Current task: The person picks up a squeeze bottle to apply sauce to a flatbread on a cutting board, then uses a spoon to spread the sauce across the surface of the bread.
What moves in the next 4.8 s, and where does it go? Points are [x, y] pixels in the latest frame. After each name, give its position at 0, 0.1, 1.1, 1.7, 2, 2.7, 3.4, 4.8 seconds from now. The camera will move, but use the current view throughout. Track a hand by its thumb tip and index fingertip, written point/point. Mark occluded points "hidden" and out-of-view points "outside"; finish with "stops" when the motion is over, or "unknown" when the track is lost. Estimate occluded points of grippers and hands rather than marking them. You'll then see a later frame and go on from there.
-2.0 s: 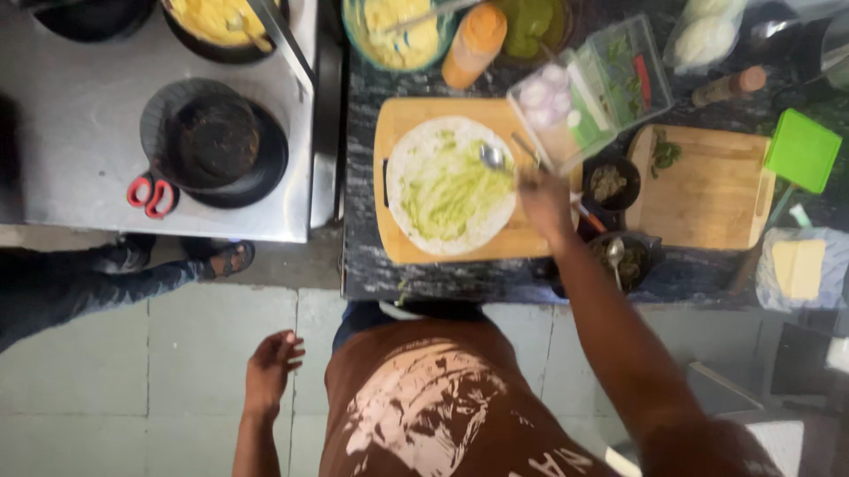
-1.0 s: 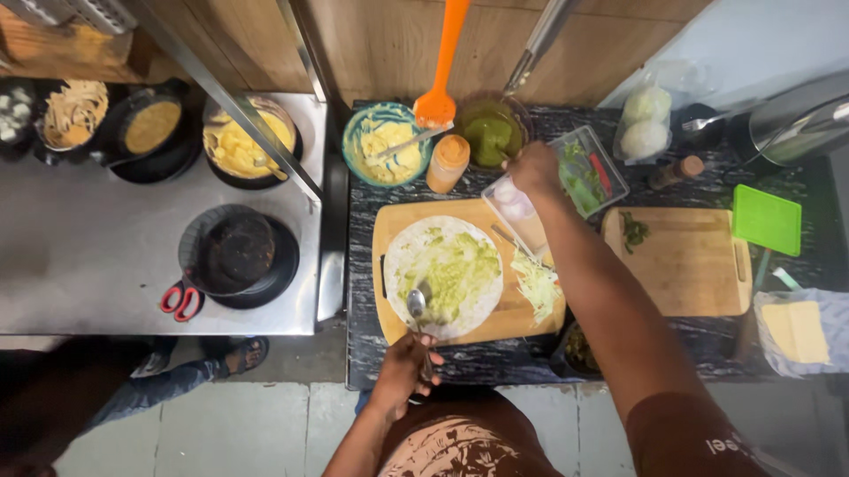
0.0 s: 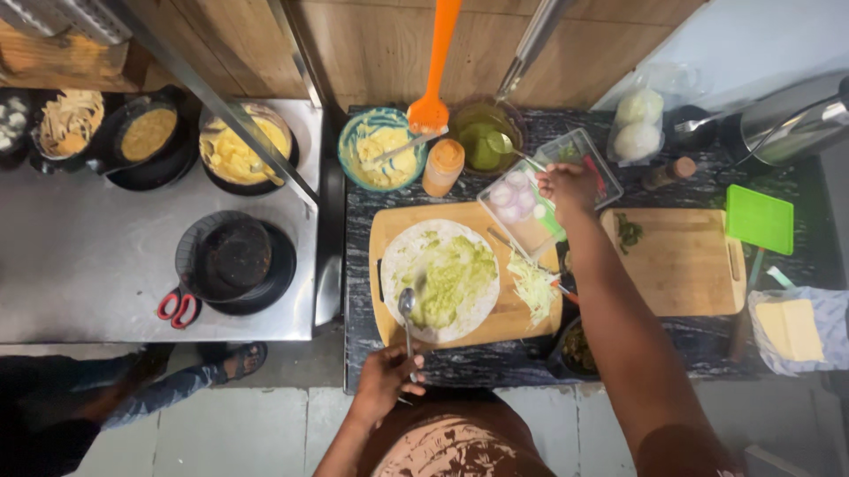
metal spreading spoon: [407, 326] [406, 328] [411, 319] [484, 288] [464, 250] [446, 261] [467, 230] [460, 233]
green chutney serving spoon: [521, 156] [521, 171] [506, 164] stops
left hand: [421, 358]/[422, 354] [418, 360]/[419, 354] [426, 350]/[427, 353] [447, 375]/[446, 361] [329, 424]/[333, 418] [319, 455]/[323, 457] [334, 462]/[336, 465] [338, 455]/[340, 455]
right hand: [546, 166]/[547, 167] [551, 186]/[552, 187] [541, 184]/[539, 193] [491, 303]/[488, 298] [480, 260]/[479, 257] [477, 258]/[479, 259] [489, 245]/[488, 246] [453, 235]/[458, 233]

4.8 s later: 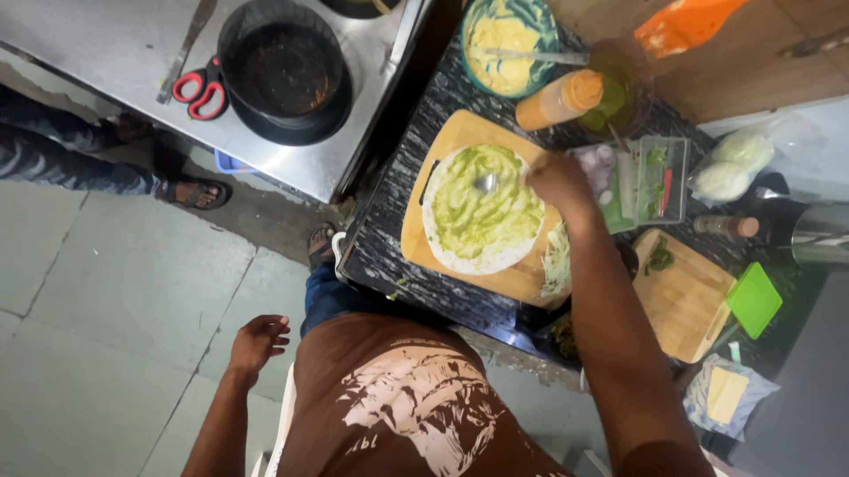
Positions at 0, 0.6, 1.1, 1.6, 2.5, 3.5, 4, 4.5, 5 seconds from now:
metal spreading spoon: [509, 178] [493, 152] [458, 214] [502, 222] [522, 231] [480, 167] [454, 244] [460, 246] [437, 258]
left hand: [286, 321]/[286, 322] [284, 330]/[283, 330] [278, 341]/[276, 342] [266, 332]/[266, 332] [265, 325]/[264, 325] [212, 314]/[214, 314] [198, 279]/[204, 279] [214, 276]/[215, 277] [208, 274]/[208, 275]
right hand: [503, 176]/[507, 177] [511, 166]/[510, 165] [488, 210]/[491, 209] [518, 210]/[517, 211] [540, 231]/[540, 229] [497, 170]/[504, 170] [486, 240]/[485, 236] [463, 251]/[464, 251] [460, 268]/[459, 274]

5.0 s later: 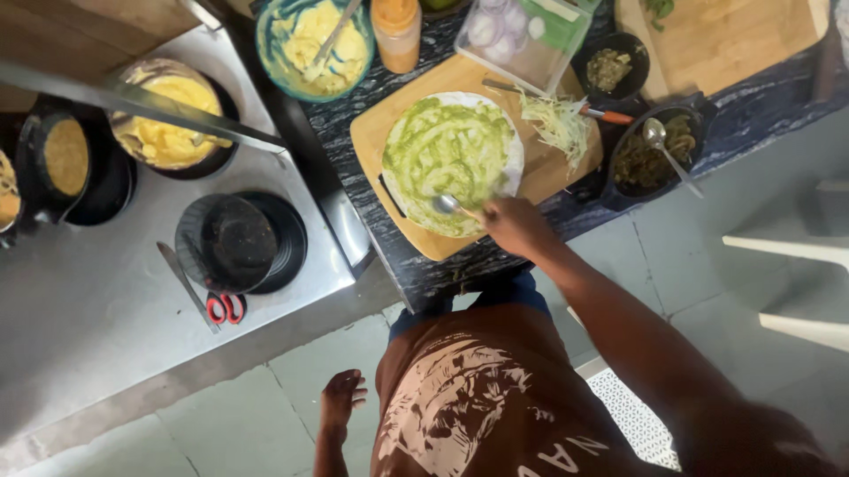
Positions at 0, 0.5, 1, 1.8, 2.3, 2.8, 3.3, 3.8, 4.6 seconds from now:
metal spreading spoon: [468, 213] [489, 106] [526, 163] [536, 122] [528, 172] [544, 161] [518, 208] [546, 148] [455, 123]
left hand: [355, 372]/[357, 370] [364, 368]/[366, 366] [389, 372]/[392, 369] [411, 370]/[412, 368] [401, 363]/[403, 362] [402, 365]/[404, 364] [405, 360]/[407, 359] [410, 363]/[411, 361] [404, 369]/[407, 366]
right hand: [492, 202]/[498, 205] [509, 129]/[513, 131] [529, 151]/[534, 147] [545, 128]/[552, 134] [548, 162]/[557, 166] [543, 179]/[547, 180] [543, 189]/[547, 191] [553, 168]/[559, 178] [464, 140]/[464, 144]

